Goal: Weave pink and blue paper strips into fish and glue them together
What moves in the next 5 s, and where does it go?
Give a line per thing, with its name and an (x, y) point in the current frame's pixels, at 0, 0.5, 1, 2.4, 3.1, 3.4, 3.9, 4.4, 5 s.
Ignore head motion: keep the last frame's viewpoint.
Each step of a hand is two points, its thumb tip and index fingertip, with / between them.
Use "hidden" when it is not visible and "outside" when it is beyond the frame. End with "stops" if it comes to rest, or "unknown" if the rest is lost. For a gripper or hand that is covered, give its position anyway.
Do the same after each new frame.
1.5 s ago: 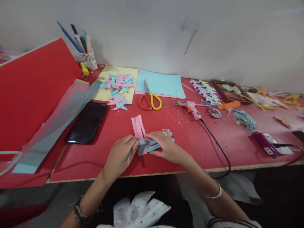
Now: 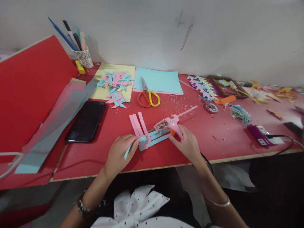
woven pink and blue paper strips: (146, 138) (145, 138) (148, 138) (149, 136) (149, 136) (150, 136) (149, 137) (151, 138) (153, 137)
pink hot glue gun: (172, 124) (168, 126) (171, 127) (190, 124) (200, 122) (203, 124) stops
left hand: (139, 140)/(138, 148) (138, 139)/(137, 148) (139, 140)/(141, 142) (139, 140)/(142, 140) (139, 141)/(141, 140) (141, 141)/(142, 140) (141, 141)/(142, 139) (142, 137)/(144, 135) (154, 133)/(155, 129)
right hand: (169, 134)/(174, 126) (168, 136)/(170, 128) (173, 135)/(173, 128) (191, 132)/(191, 127) (195, 130)/(200, 126) (186, 129)/(187, 127) (172, 131)/(173, 131) (179, 133)/(179, 135) (164, 138)/(164, 129)

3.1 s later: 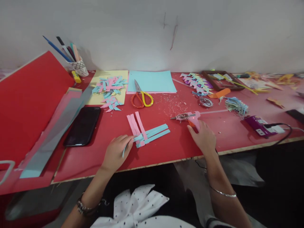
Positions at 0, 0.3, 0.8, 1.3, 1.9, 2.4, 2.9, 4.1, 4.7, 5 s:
left hand: (132, 140)/(136, 139) (134, 140)/(136, 139) (134, 140)/(137, 138) (134, 136)/(137, 134) (146, 131)/(147, 128) (143, 142)/(144, 140) (143, 142)/(146, 138) stops
right hand: (190, 126)/(195, 122) (178, 126)/(180, 123) (165, 129)/(167, 129) (170, 130)/(171, 132) (157, 136)/(157, 127) (161, 129)/(158, 126) (164, 127)/(164, 129) (160, 135)/(158, 132) (166, 132)/(169, 133) (171, 132)/(170, 135)

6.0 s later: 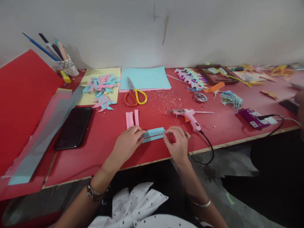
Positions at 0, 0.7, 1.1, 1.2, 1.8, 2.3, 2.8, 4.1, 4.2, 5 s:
woven pink and blue paper strips: (143, 132) (140, 132) (139, 133) (138, 132) (130, 133) (129, 133) (126, 132) (126, 136) (126, 136) (131, 135)
left hand: (142, 137)/(145, 133) (145, 136)/(145, 128) (142, 138)/(145, 137) (140, 138)/(143, 138) (129, 138)/(132, 133) (127, 137)/(131, 133) (126, 137)/(130, 131) (120, 152)/(122, 140) (120, 152)/(122, 140) (126, 147)/(133, 139)
right hand: (165, 132)/(164, 135) (156, 139)/(153, 142) (150, 142)/(147, 142) (146, 144)/(145, 136) (138, 149)/(140, 135) (138, 149)/(140, 134) (137, 149)/(139, 135) (127, 149)/(127, 135) (124, 150)/(126, 136) (144, 138)/(141, 138)

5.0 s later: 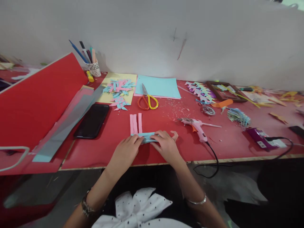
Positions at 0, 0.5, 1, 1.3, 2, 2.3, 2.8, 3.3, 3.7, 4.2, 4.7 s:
pink hot glue gun: (196, 124) (196, 124) (196, 124) (193, 122) (164, 133) (166, 134) (173, 134) (183, 134) (189, 135) (199, 129) (198, 130)
left hand: (135, 145)/(142, 140) (141, 141)/(142, 139) (137, 138)/(135, 143) (136, 138)/(135, 145) (134, 138)/(135, 145) (134, 139)/(134, 145) (135, 138)/(136, 145) (134, 138)/(135, 145) (134, 139)/(134, 147) (136, 139)/(133, 148) (147, 144)/(143, 141)
right hand: (152, 140)/(149, 140) (155, 138)/(154, 133) (196, 127)/(197, 128) (193, 128)/(190, 127) (164, 143)/(166, 134) (166, 143)/(167, 135) (175, 141)/(174, 135) (184, 142)/(183, 137) (190, 143)/(189, 137) (193, 137)/(199, 131) (150, 141)/(153, 127)

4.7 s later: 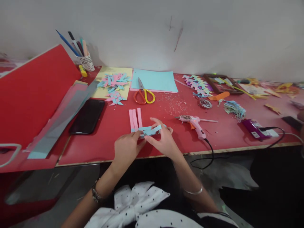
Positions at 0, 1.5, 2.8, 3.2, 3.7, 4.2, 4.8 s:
woven pink and blue paper strips: (141, 130) (139, 130) (139, 131) (139, 130) (141, 130) (140, 126) (142, 111)
pink hot glue gun: (195, 122) (195, 122) (195, 122) (195, 122) (195, 122) (193, 111) (193, 111)
left hand: (143, 138)/(140, 135) (132, 146)/(134, 139) (131, 146)/(135, 139) (130, 146)/(134, 139) (132, 135)/(129, 132) (129, 128)/(129, 128) (131, 111)/(130, 102)
right hand: (146, 135)/(149, 120) (145, 147)/(145, 136) (152, 142)/(152, 136) (173, 135)/(173, 129) (197, 130)/(198, 131) (196, 116)/(196, 116) (145, 106)/(142, 107)

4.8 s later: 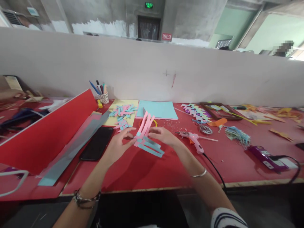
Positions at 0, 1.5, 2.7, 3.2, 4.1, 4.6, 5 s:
woven pink and blue paper strips: (145, 137) (124, 124) (122, 121) (121, 121) (123, 122) (124, 122) (120, 120)
scissors with red and yellow handles: (153, 122) (149, 116) (151, 135) (152, 135) (152, 136) (152, 136) (158, 130)
left hand: (136, 138)/(135, 130) (123, 123)/(122, 130) (125, 123)/(122, 129) (127, 125)/(123, 129) (128, 126)/(124, 132) (127, 126)/(124, 129) (125, 124)/(122, 123)
right hand: (148, 133)/(145, 134) (149, 124)/(150, 123) (150, 143)/(153, 139) (151, 142)/(154, 137) (150, 142)/(158, 142) (149, 142)/(159, 143) (153, 135)/(164, 137)

